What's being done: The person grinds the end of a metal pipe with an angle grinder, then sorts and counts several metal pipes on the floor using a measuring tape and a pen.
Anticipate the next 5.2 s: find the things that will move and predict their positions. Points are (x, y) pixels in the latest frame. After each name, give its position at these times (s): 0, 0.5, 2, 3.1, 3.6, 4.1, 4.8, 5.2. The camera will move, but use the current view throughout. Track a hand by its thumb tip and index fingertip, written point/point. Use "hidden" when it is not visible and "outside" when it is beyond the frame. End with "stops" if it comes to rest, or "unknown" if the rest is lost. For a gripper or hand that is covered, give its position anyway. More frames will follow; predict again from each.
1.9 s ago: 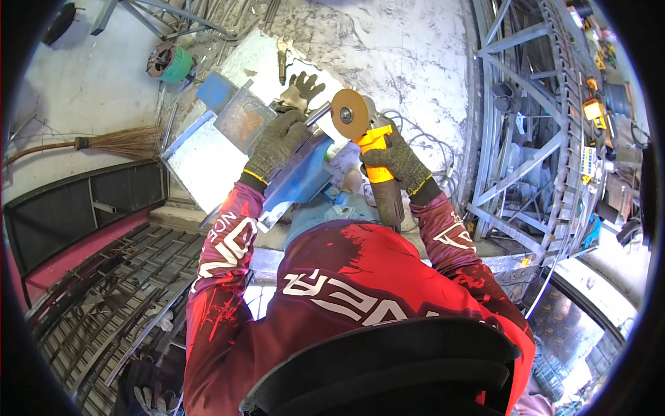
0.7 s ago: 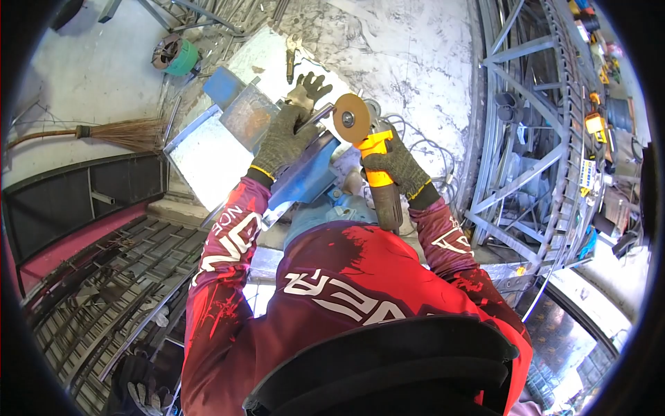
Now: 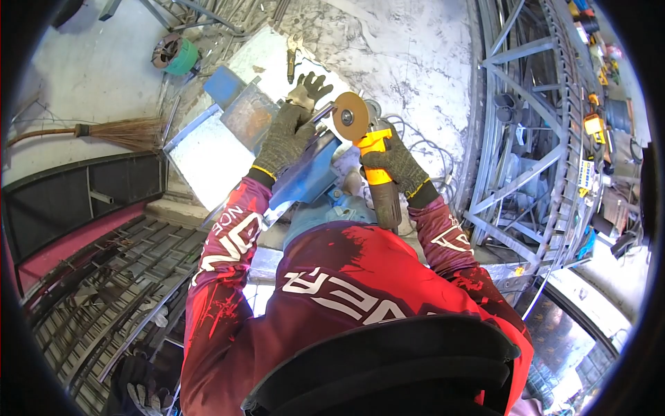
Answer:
orange angle grinder: (374, 158) (370, 159) (420, 157) (412, 148) (405, 147) (408, 148) (400, 150) (389, 100)
shiny steel pipe: (281, 148) (275, 147) (149, 120) (136, 141) (156, 147) (164, 147) (162, 152) (162, 157)
left hand: (310, 125)/(306, 119) (310, 125)/(297, 120) (119, 66)/(120, 64) (89, 113)/(95, 114) (105, 130)/(112, 125) (115, 130)/(121, 127) (159, 132)/(164, 137) (175, 137)/(179, 139)
right hand: (364, 159)/(370, 128) (359, 159)/(366, 130) (419, 158)/(414, 144) (409, 145)/(402, 131) (403, 147)/(394, 133) (427, 145)/(398, 135) (401, 146)/(389, 137) (381, 100)/(378, 90)

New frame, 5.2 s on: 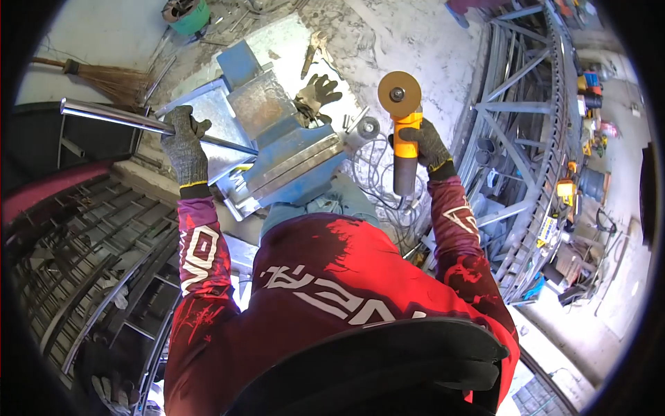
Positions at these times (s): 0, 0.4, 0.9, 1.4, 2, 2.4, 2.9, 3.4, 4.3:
orange angle grinder: (405, 133) (365, 95) (334, 99) (323, 76) (302, 77) (309, 82) (309, 83) (322, 88) (322, 88)
shiny steel pipe: (166, 128) (177, 135) (174, 157) (174, 172) (177, 177) (170, 175) (155, 187) (172, 255) (320, 229)
left hand: (186, 108)/(190, 112) (198, 112)/(201, 113) (196, 126)/(199, 129) (197, 135)/(203, 138) (203, 138)/(207, 139) (202, 135)/(206, 137) (171, 151)/(183, 152) (161, 213)/(146, 201) (307, 248)/(303, 241)
right hand: (401, 133)/(398, 120) (363, 94)/(356, 86) (340, 101)/(332, 88) (313, 77)/(310, 72) (292, 80)/(295, 69) (304, 90)/(307, 78) (308, 93)/(313, 77) (338, 75)/(345, 61) (376, 195)/(372, 191)

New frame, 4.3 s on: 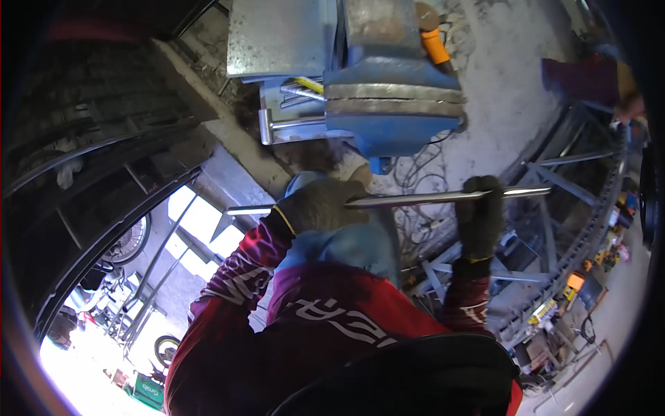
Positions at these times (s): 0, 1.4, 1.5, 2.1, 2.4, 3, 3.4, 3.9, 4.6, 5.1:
shiny steel pipe: (393, 201) (409, 268) (409, 276) (411, 286) (432, 227) (519, 323) (551, 357) (609, 221) (576, 156) (585, 82)
left hand: (359, 219)/(354, 206) (317, 220)/(315, 213) (327, 233)/(329, 222) (336, 245)/(332, 238) (342, 226)/(335, 222) (411, 241)/(409, 231) (329, 211)/(317, 201) (426, 180)/(415, 180) (471, 108)/(464, 106) (538, 9)/(535, 12)
right hand: (486, 190)/(479, 184) (440, 298)/(439, 293) (443, 309)/(436, 303) (462, 328)/(450, 323) (487, 239)/(471, 239) (563, 357)/(552, 358) (561, 369)/(552, 363) (623, 215)/(617, 221) (570, 146)/(570, 153) (582, 70)/(581, 77)

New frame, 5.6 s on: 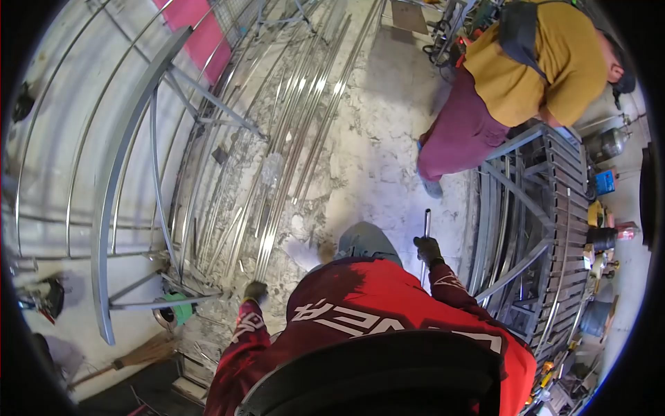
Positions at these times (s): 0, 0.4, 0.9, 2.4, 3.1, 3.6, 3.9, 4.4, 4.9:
shiny steel pipe: (426, 248) (407, 156) (381, 26) outside outside outside outside outside outside
left hand: (269, 287)/(269, 290) (266, 166)/(265, 170) (297, 112)/(294, 117) outside outside outside outside outside outside
right hand: (413, 238)/(417, 245) (393, 153)/(397, 161) (371, 23)/(375, 28) outside outside outside outside outside outside

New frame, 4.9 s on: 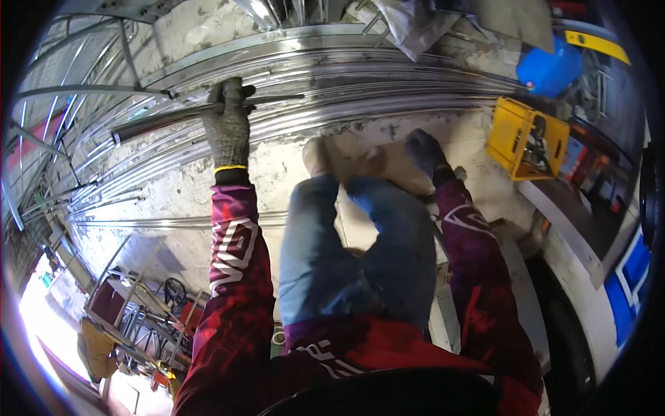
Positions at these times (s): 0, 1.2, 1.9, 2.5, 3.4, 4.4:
shiny steel pipe: (213, 108) (248, 92) (229, 90) (224, 128) (222, 245) (220, 213)
pair of steel pipes: hidden (374, 24) (354, 35) (272, 128) (217, 234) (212, 207)
left hand: (234, 80)/(241, 81) (241, 77)/(241, 78) (237, 70)/(239, 69) (216, 110)/(219, 107) (227, 220)/(221, 215) (250, 181)/(237, 182)
right hand: (404, 141)/(406, 139) (376, 12)/(378, 7) (335, 57)/(333, 54) (210, 78)/(197, 82) (225, 264)/(208, 262) (227, 253)/(215, 253)

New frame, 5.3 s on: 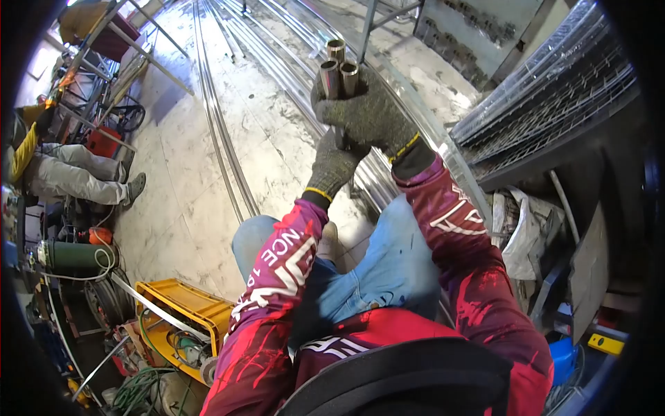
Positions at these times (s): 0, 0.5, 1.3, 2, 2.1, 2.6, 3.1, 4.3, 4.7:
shiny steel pipe: (335, 109) (296, 105) (333, 155) (313, 142) (308, 129) (318, 119) (332, 126) (332, 135) (330, 138)
pair of steel pipes: (346, 99) (304, 100) (333, 160) (316, 140) (312, 127) (328, 111) (344, 117) (337, 134) (335, 136)
shiny steel pipe: (497, 234) (497, 234) (494, 236) (483, 206) (471, 172) (356, 135) (356, 135) (468, 165) (469, 195)
left hand: (368, 146)/(357, 130) (313, 133)/(310, 114) (319, 133)/(318, 133) (312, 145)/(329, 124) (326, 126)/(328, 117) (355, 128)/(342, 120) (361, 143)/(353, 105) (344, 128)/(344, 123) (332, 123)/(332, 114)
right hand: (318, 109)/(318, 91) (315, 127)/(317, 89) (506, 224)/(507, 223) (455, 196)/(459, 196) (454, 159)/(451, 153) (371, 99)/(355, 95) (348, 107)/(356, 95) (407, 137)/(403, 132) (422, 181)/(421, 168)

